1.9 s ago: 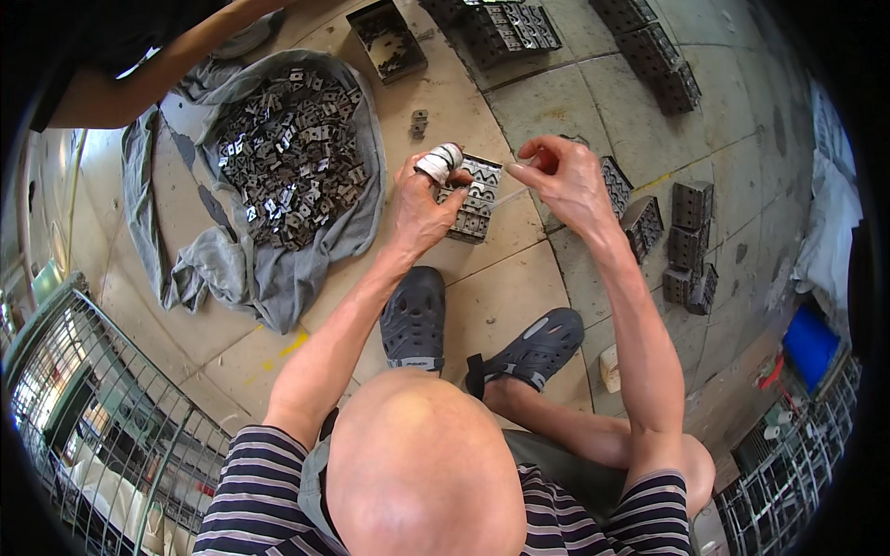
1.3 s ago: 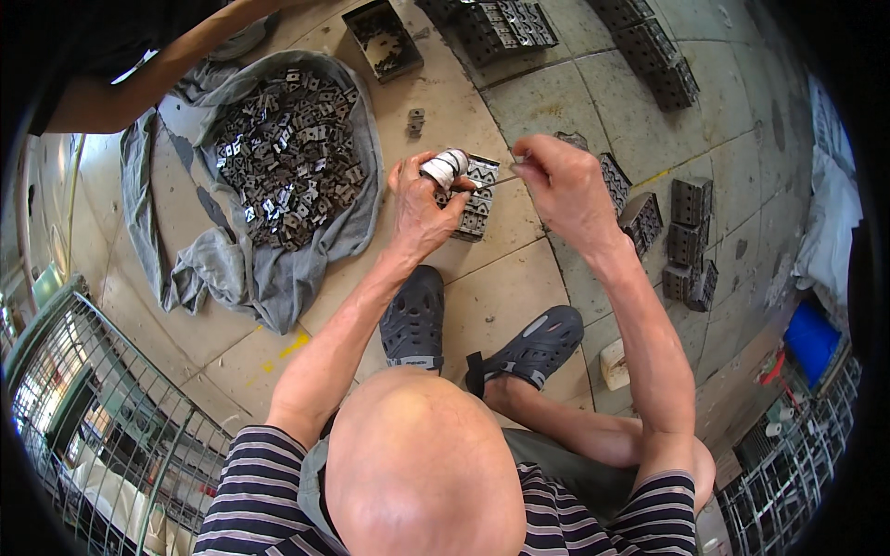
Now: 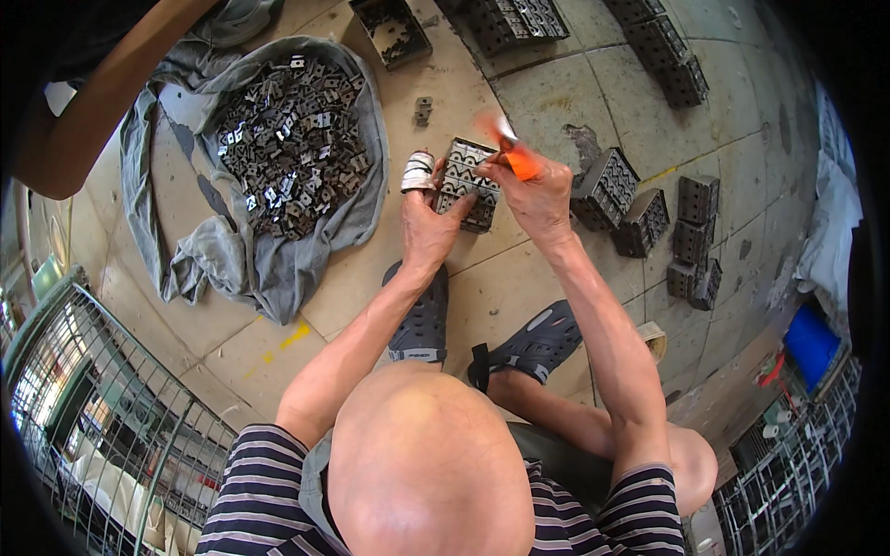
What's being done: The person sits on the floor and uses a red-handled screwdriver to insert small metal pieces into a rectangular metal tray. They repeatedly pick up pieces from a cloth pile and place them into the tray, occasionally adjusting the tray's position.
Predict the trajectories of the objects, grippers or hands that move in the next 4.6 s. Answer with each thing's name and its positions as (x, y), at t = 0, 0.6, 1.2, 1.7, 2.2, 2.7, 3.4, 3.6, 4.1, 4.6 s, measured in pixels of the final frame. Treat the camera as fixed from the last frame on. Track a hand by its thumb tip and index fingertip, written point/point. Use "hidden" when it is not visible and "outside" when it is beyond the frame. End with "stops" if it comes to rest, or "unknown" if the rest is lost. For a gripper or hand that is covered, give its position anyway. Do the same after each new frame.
red-handled screwdriver: (512, 154) (514, 155) (499, 159) (508, 151) (485, 142) (513, 150) (494, 160) (480, 153) (489, 155) (497, 142)
left hand: (472, 197)/(440, 158) (463, 193)/(438, 162) (491, 228)/(437, 160) (497, 232)/(442, 165) (491, 229)/(447, 166) (493, 231)/(441, 161) (496, 228)/(450, 164) (490, 230)/(447, 164) (477, 229)/(448, 168) (479, 227)/(447, 164)
right hand: (489, 165)/(489, 155) (478, 171)/(480, 164) (526, 170)/(511, 138) (514, 153)/(494, 127) (508, 158)/(523, 156) (489, 130)/(497, 131) (489, 165)/(501, 147) (483, 165)/(503, 150) (467, 187)/(478, 182) (471, 154)/(477, 141)

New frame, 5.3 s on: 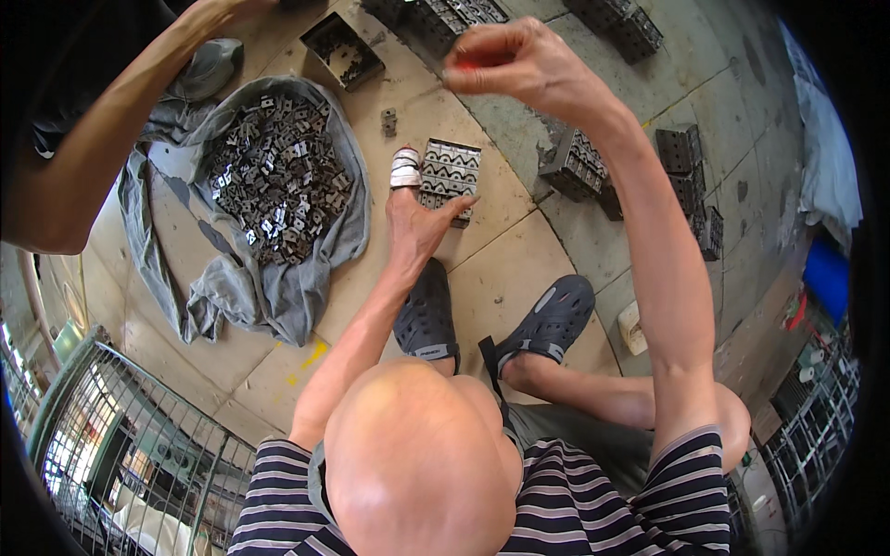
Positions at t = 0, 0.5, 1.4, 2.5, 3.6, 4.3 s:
rectangular metal tray filled with pieces: (449, 178) (449, 184) (548, 121) stops
red-handled screwdriver: (469, 64) (480, 246) hidden (482, 212) (483, 135) (482, 131)
rectangular metal tray filled with pieces: (467, 17) (467, 17) (467, 17) (461, 148) (436, 208) (437, 208)
left hand: (469, 201)/(431, 168) (421, 171)/(408, 171) (503, 92)/(492, 48) (468, 184)/(416, 134) (437, 218)/(390, 188) (478, 242)/(398, 191)
right hand: (452, 90)/(457, 86) (456, 163)/(477, 169) (534, 172)/(538, 167) (489, 147)/(497, 155) (481, 142)/(479, 126) (485, 141)/(475, 126)

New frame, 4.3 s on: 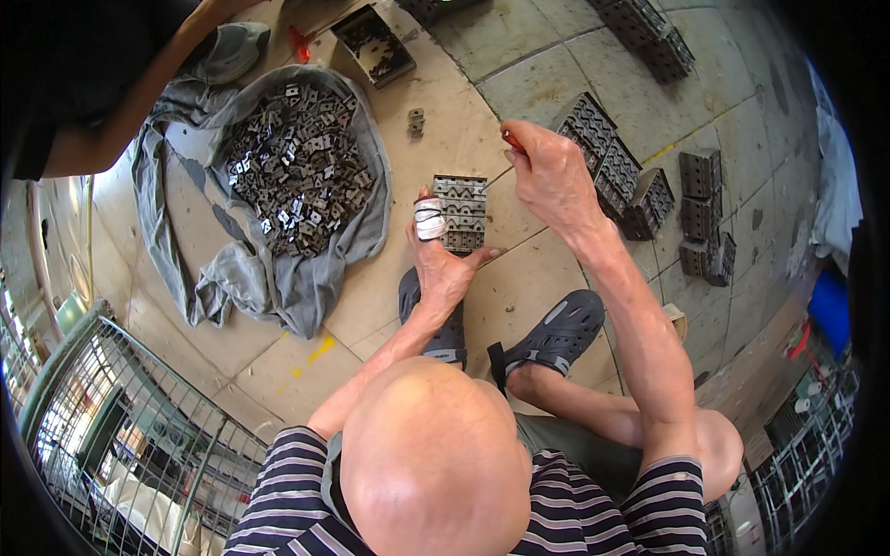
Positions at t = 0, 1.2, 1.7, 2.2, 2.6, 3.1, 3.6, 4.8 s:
red-handled screwdriver: (512, 142) (486, 162) (492, 164) (490, 154) (498, 168) (501, 172) (498, 182) (530, 130)
rectangular metal tray filled with pieces: (459, 214) (457, 212) (460, 221) (456, 217) (455, 216) (454, 217) (441, 220) (441, 220)
left hand: (496, 250)/(419, 192) (479, 238)/(418, 190) (463, 200)/(451, 162) (443, 198)/(423, 158) (420, 203)/(401, 170) (448, 197)/(444, 167) (478, 193)/(481, 172) (445, 150)/(438, 118)
right hand: (513, 152)/(505, 136) (468, 179)/(464, 156) (477, 183)/(477, 172) (477, 178)/(477, 169) (476, 183)/(475, 167) (481, 186)/(475, 171) (492, 189)/(489, 181) (477, 135)/(464, 141)

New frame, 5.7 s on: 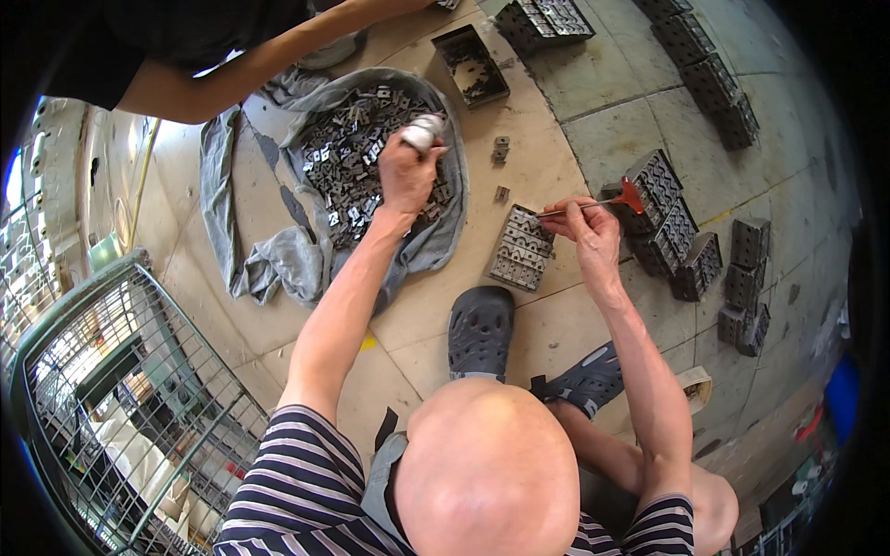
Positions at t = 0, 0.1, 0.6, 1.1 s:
red-handled screwdriver: (612, 200) (610, 199) (574, 206) (575, 194)
small metal piece: hidden (450, 147) (503, 210) (512, 206)
left hand: (441, 150)/(433, 130) (448, 150)/(429, 121) (495, 220)/(473, 170) (503, 216)/(486, 159)
right hand: (570, 199)/(555, 205) (565, 200)/(550, 205) (520, 215)/(508, 202) (526, 210)/(513, 206)

